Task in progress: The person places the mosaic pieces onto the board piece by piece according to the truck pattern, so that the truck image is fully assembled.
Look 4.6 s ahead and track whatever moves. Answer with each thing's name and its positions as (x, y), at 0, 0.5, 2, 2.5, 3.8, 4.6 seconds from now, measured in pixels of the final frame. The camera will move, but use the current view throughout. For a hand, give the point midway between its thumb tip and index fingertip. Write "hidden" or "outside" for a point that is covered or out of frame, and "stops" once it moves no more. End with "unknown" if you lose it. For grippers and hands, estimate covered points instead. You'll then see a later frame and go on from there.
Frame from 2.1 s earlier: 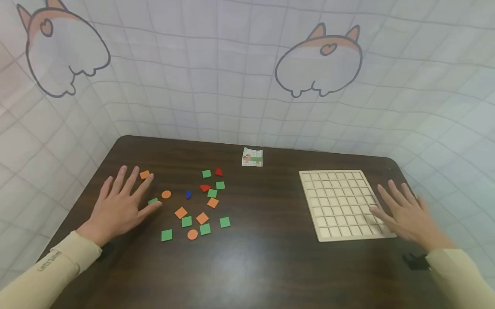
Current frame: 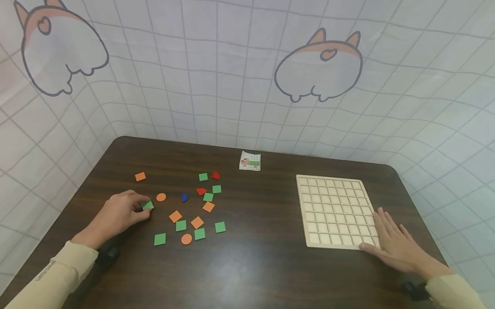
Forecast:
wooden grid board: (340, 211) (338, 212) (311, 212) hidden hidden (277, 212)
green square tile: (148, 206) (151, 204) (225, 198) (244, 202) (281, 206) (300, 207)
left hand: (153, 204) (156, 204) (227, 198) (244, 202) (281, 204) (299, 204)
right hand: (362, 223) (362, 222) (336, 224) unknown

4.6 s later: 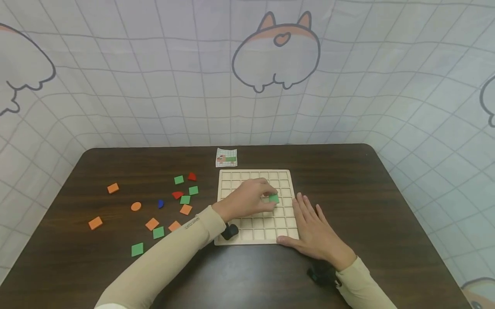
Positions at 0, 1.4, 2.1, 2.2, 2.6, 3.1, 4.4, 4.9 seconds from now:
green square tile: (274, 199) (287, 199) stops
left hand: (275, 196) (287, 196) (288, 197) (288, 198) (289, 198) (289, 199) (257, 187) (225, 177)

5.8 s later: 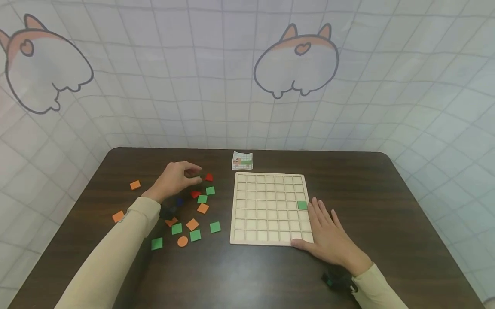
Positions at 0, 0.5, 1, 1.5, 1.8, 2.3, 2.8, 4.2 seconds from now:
green square tile: (197, 179) (197, 179) (197, 179) (197, 178) (197, 176) (200, 177) (206, 178) (233, 183)
left hand: (203, 175) (200, 175) (201, 177) (202, 177) (202, 175) (205, 177) (211, 177) (236, 183)

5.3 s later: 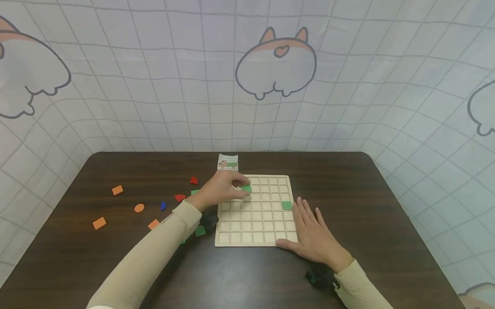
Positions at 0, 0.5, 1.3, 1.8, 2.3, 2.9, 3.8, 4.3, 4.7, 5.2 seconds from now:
green square tile: (247, 189) (263, 192) (282, 204) (287, 211) (288, 214) stops
left hand: (249, 188) (264, 191) (283, 203) (288, 210) (291, 211) (291, 211) (282, 204) (258, 196) (242, 191) (225, 186)

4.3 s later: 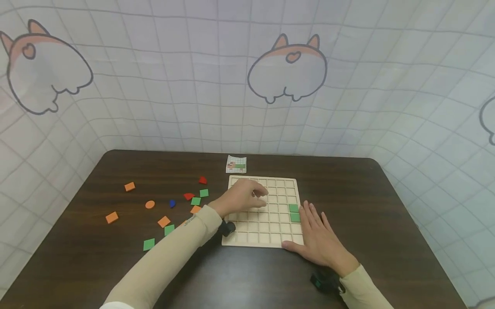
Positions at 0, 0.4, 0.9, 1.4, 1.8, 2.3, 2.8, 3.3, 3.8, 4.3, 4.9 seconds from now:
green square tile: (204, 192) (204, 192) (204, 192) (204, 192) (204, 192) (204, 192) (204, 192) (207, 192) (209, 193) (215, 193) (229, 191)
left hand: (266, 197) (250, 192) (233, 186) (219, 184) (213, 186) (208, 190) (207, 190) (210, 190) (213, 191) (218, 192) (232, 190)

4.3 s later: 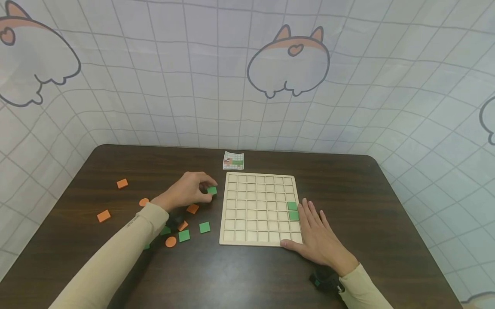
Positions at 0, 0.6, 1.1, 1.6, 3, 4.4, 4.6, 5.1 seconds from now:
green square tile: (212, 191) (227, 189) (239, 190) (256, 192) (279, 204) stops
left hand: (215, 190) (230, 188) (242, 189) (257, 190) (281, 201) (283, 204) (283, 203) (280, 200)

